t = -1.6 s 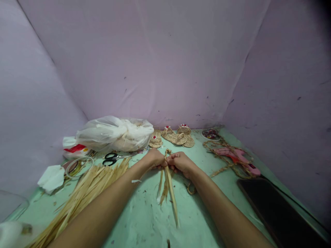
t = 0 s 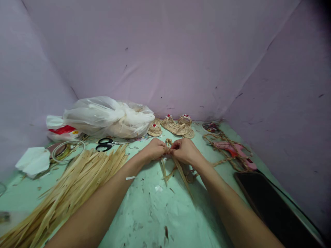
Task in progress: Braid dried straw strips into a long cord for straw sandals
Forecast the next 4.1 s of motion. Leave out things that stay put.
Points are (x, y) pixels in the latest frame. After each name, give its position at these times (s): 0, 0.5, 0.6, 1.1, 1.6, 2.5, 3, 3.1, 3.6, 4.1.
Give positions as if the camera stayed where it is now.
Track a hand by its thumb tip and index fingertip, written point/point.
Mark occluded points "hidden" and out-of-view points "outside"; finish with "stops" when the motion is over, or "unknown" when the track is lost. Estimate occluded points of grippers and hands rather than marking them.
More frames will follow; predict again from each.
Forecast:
dried straw strip: (183, 176) (185, 179) (185, 179) (187, 187) (184, 174) (184, 179) (185, 180) (183, 178) hidden hidden
left hand: (168, 153)/(167, 154) (167, 153)/(165, 156) (167, 153)/(165, 156) (166, 152)/(161, 150) (166, 150)/(160, 149) (161, 154)/(161, 156) (172, 164)/(171, 163) (165, 149)/(164, 148) (160, 172)/(157, 177) outside/(93, 229)
right hand: (171, 153)/(171, 154) (172, 154)/(171, 154) (172, 154)/(173, 154) (169, 155)/(168, 156) (180, 166)/(179, 170) (168, 154)/(167, 156) (169, 153)/(168, 152) stops

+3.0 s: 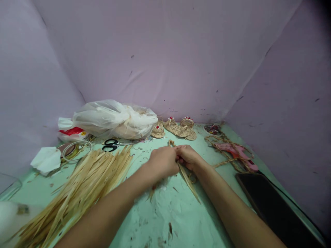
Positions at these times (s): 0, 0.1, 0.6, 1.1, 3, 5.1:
left hand: (175, 164)/(174, 163) (169, 150)/(168, 149) (163, 172)/(161, 176) (104, 242)/(104, 221) (167, 150)/(162, 149) (174, 158)/(172, 158)

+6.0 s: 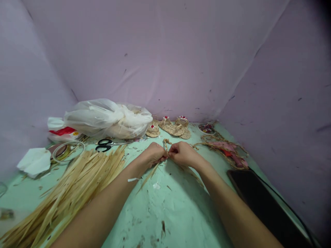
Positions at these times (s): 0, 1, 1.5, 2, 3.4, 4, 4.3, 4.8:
left hand: (167, 156)/(166, 157) (164, 154)/(162, 155) (158, 158)/(159, 160) (171, 170)/(172, 168) (162, 158)/(159, 156) (163, 161)/(161, 161) (162, 163)/(161, 163) (121, 147)/(122, 147)
right hand: (172, 156)/(171, 157) (167, 155)/(165, 155) (165, 157)/(168, 159) (166, 157)/(168, 158) (169, 164)/(164, 165) (170, 153)/(169, 154) (164, 160)/(165, 163) (163, 159)/(167, 161)

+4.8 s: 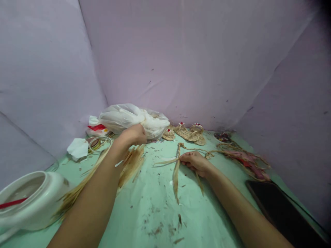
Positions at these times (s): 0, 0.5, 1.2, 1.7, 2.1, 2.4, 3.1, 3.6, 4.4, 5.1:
long dried straw strip: hidden hidden hidden hidden hidden hidden hidden (126, 178) (158, 193) (176, 159)
left hand: (144, 143)/(144, 144) (135, 157)/(134, 155) (138, 160)/(140, 159) (139, 160)/(138, 159) (138, 162)/(138, 161) (132, 154)/(132, 154) (130, 147)/(130, 148) (140, 160)/(141, 158) (174, 162)/(175, 164) (172, 156)/(172, 159)

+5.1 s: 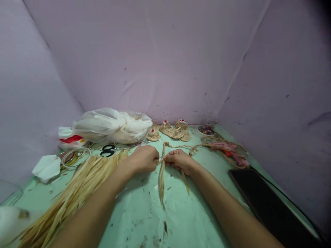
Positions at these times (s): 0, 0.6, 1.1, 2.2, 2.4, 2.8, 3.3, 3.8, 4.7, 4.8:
long dried straw strip: (159, 162) (155, 164) (158, 163) (158, 162) (159, 161) (158, 163) (160, 161) (162, 160) (172, 201) (185, 199)
left hand: (154, 160)/(155, 162) (151, 164)/(149, 165) (152, 169)/(152, 165) (154, 161)/(155, 164) (156, 159)/(157, 164) (155, 161)/(155, 163) (159, 159)/(160, 162) (160, 161)/(161, 166) (161, 162)/(163, 163) (161, 161)/(163, 163)

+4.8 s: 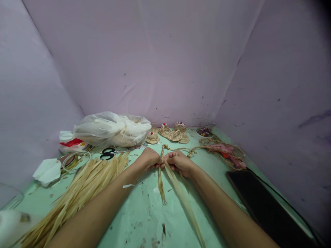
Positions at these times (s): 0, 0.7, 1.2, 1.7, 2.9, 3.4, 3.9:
long dried straw strip: (184, 200) (188, 200) (188, 200) (191, 198) (189, 186) (186, 193) (183, 188)

